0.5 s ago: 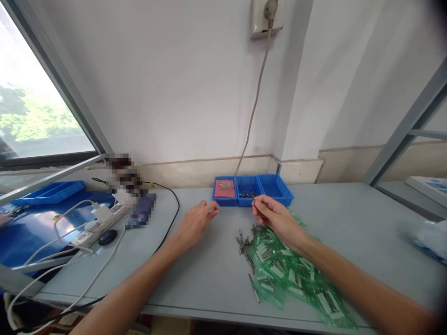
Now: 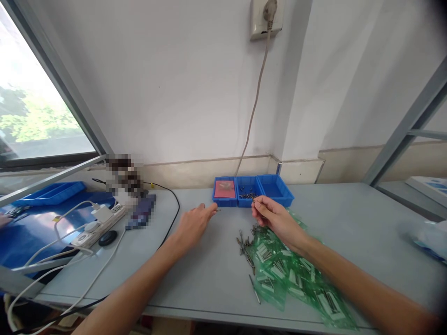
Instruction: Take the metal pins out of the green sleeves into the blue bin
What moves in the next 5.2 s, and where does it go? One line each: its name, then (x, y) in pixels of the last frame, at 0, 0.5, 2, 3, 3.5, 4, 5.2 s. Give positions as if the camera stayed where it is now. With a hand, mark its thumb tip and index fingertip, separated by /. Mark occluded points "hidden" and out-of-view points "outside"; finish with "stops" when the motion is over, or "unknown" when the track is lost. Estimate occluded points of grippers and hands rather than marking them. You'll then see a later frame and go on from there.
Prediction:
bunch of metal pins: (254, 200) (253, 200) (252, 206) (251, 211) (251, 202) (255, 202) (252, 237)
left hand: (213, 212)/(214, 212) (215, 212)/(216, 211) (216, 216)/(215, 218) (217, 217)/(215, 218) (216, 214)/(215, 217) (216, 215)/(215, 217) (218, 217)/(218, 220)
right hand: (254, 200)/(255, 209) (254, 200)/(256, 209) (254, 208)/(256, 211) (252, 211)/(252, 215) (254, 202)/(253, 211) (255, 202)/(255, 207) (243, 238)/(245, 244)

